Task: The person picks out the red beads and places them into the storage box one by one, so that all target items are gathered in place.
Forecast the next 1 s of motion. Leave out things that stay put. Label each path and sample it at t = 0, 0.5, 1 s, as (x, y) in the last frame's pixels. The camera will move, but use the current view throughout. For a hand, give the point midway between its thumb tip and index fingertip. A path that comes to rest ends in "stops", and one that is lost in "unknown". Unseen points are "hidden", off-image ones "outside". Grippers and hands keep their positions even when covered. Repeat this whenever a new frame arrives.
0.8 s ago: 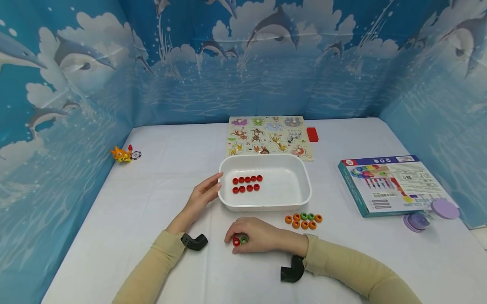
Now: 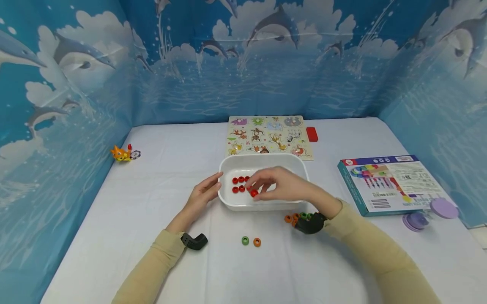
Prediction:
red bead: (254, 193) (262, 179) (262, 185)
right hand: (258, 195) (267, 180) (267, 183)

